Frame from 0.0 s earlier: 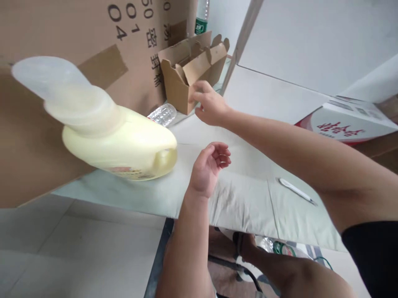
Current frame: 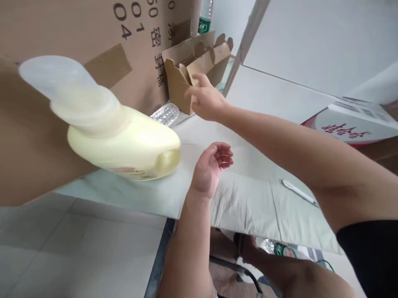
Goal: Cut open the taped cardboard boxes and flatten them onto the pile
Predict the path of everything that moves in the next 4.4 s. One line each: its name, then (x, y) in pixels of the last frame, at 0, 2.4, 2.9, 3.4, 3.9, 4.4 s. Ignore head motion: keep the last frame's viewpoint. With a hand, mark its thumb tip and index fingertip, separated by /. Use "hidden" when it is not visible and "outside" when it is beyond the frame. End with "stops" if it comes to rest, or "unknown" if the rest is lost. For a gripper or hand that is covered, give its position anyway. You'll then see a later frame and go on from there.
small taped cardboard box: (195, 74) (260, 170) (294, 164) (287, 180) (270, 177) (270, 177)
white utility knife: (300, 193) (300, 193) (300, 193) (300, 193) (294, 186) (346, 184)
left hand: (217, 146)/(227, 149) (243, 149)/(246, 144) (270, 166)/(263, 179) unknown
right hand: (198, 105)/(188, 98) (346, 208)/(310, 185) (332, 217)/(323, 192) (326, 221)/(314, 204) (303, 195)/(299, 184) (336, 187)/(329, 185)

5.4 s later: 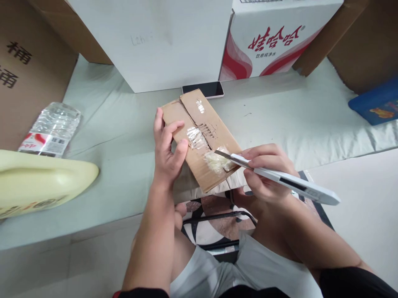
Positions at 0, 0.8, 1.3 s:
white utility knife: (280, 177) (268, 185) (285, 186)
right hand: (241, 169)/(244, 167) (236, 181)/(231, 172) (253, 188)/(247, 175)

